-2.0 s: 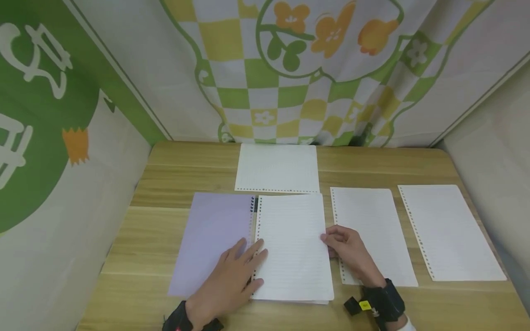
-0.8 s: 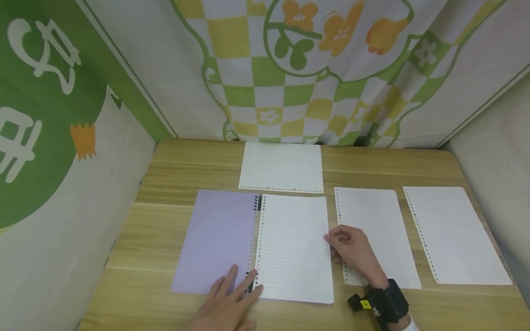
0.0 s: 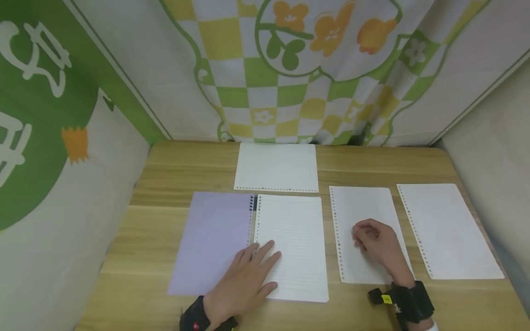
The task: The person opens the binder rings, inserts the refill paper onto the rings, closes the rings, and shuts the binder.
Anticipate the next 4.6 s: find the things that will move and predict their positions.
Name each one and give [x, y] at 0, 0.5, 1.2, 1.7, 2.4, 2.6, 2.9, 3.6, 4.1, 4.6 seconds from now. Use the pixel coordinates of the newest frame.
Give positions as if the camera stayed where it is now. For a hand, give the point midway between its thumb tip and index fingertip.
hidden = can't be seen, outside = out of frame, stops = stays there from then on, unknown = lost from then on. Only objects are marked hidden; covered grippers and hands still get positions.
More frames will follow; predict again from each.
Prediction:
white punched refill sheet: [369, 233] [369, 233] [369, 233] [372, 232] [375, 235] [366, 236] [348, 240] [324, 246] [302, 245] [291, 242]
left hand: [271, 265] [317, 244] [332, 256] [331, 259] [325, 232] [318, 226] [306, 223] [285, 227] [262, 226] [246, 218]
right hand: [345, 227] [371, 224] [391, 222] [392, 229] [391, 241] [382, 242] [365, 244] [345, 238] [325, 237] [315, 233]

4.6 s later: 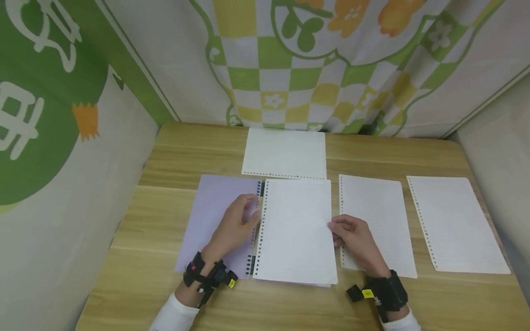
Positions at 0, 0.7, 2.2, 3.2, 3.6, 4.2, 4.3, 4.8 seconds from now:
left hand: [253, 204] [262, 203] [261, 244] [259, 250] [261, 250] [306, 222] [317, 228] [335, 247]
right hand: [321, 222] [320, 221] [320, 223] [322, 225] [334, 220] [370, 214] [376, 213] [394, 215]

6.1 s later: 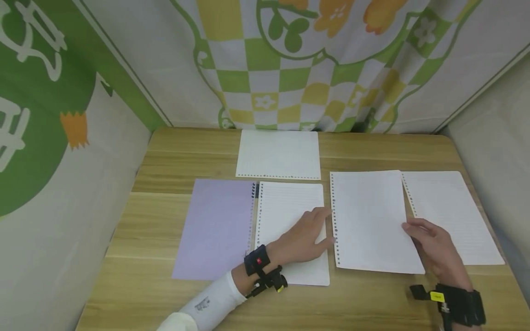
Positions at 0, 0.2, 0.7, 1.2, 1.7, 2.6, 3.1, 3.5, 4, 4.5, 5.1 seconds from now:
white punched refill sheet: [373, 221] [365, 222] [341, 226] [325, 231] [310, 233] [295, 232] stops
left hand: [325, 222] [316, 213] [298, 210] [284, 211] [271, 212] [254, 208] [258, 211] [258, 211] [256, 220] [254, 244] [256, 247]
right hand: [389, 221] [381, 222] [360, 225] [347, 223] [333, 225] [320, 223] [317, 222] [316, 222] [316, 222] [315, 222] [319, 221]

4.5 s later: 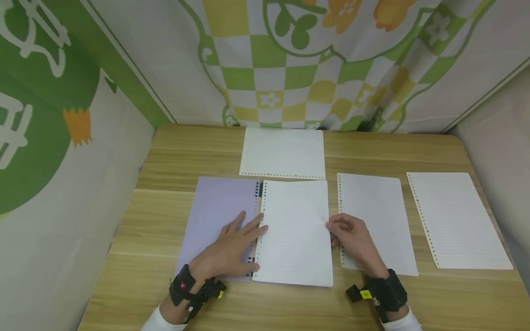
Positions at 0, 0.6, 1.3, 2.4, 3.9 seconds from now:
right hand: [319, 222] [323, 221] [341, 218] [393, 216] [388, 230]

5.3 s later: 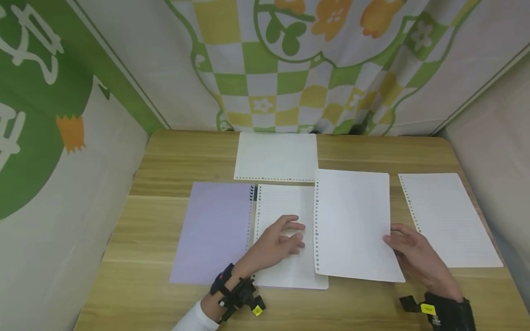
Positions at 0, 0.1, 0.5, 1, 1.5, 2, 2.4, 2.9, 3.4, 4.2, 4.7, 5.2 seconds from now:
white punched refill sheet: [354, 224] [347, 226] [320, 233] [308, 237] [301, 234] [292, 234] stops
left hand: [293, 224] [291, 223] [277, 219] [269, 219] [255, 218] [248, 211] [253, 212] [255, 213] [255, 216] [256, 253] [257, 256] [271, 237]
right hand: [370, 230] [363, 232] [339, 238] [330, 228] [321, 221] [313, 221] [312, 221] [312, 220] [312, 220] [314, 223] [330, 218] [383, 212]

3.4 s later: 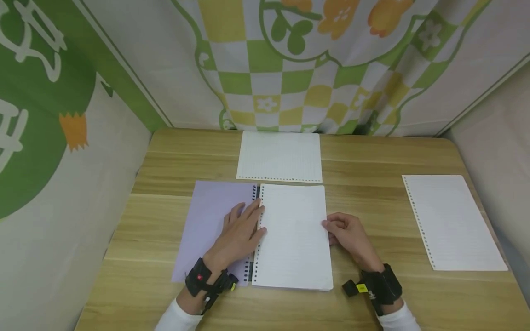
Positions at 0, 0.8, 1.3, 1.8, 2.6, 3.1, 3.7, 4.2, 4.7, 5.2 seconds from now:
white punched refill sheet: [453, 222] [453, 222] [453, 222] [453, 222] [433, 223] [405, 225] [377, 227] [370, 229] stops
left hand: [257, 216] [259, 253] [259, 256] [274, 238] [289, 233] [296, 237] [318, 239] [326, 250] stops
right hand: [315, 220] [316, 224] [333, 219] [387, 214] [386, 224] [359, 227] [336, 232] [332, 232] [336, 232] [384, 220]

